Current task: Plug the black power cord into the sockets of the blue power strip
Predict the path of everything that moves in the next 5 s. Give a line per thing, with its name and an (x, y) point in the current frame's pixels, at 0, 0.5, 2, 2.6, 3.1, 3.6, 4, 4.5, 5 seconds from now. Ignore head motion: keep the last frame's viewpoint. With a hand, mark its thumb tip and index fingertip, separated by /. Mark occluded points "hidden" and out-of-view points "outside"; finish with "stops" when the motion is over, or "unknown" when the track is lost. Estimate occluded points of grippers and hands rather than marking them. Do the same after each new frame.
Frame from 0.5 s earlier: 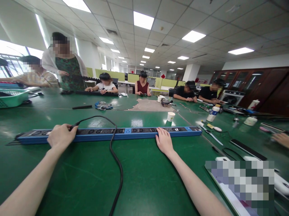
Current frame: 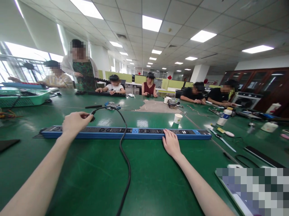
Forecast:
black power cord: (121, 148) hidden hidden (123, 149) (122, 150) (122, 148) (131, 149) (136, 150) (138, 150)

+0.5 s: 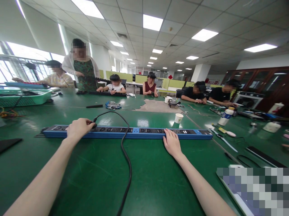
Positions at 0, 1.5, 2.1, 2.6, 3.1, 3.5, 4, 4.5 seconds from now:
black power cord: hidden hidden (123, 148) (123, 149) (123, 147) (132, 149) (137, 149) (139, 150)

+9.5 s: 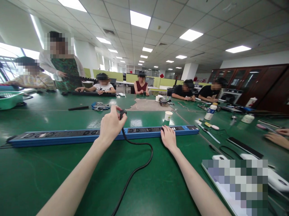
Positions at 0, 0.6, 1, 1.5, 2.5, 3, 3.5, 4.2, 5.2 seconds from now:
black power cord: (150, 160) (153, 161) (163, 150) (168, 191) (161, 196) (145, 175) (147, 173) (144, 173) (118, 152)
left hand: (125, 116)/(121, 111) (149, 131)/(149, 121) (163, 157)/(160, 152) (158, 190)/(156, 188) (131, 133)/(132, 129) stops
right hand: (163, 130)/(162, 127) (146, 116)/(149, 118) (155, 121)/(154, 121) (148, 127)/(146, 125) (142, 128)/(143, 128) (154, 107)/(156, 106) (163, 123)/(159, 123) (163, 127)/(158, 124) (156, 123)/(158, 123)

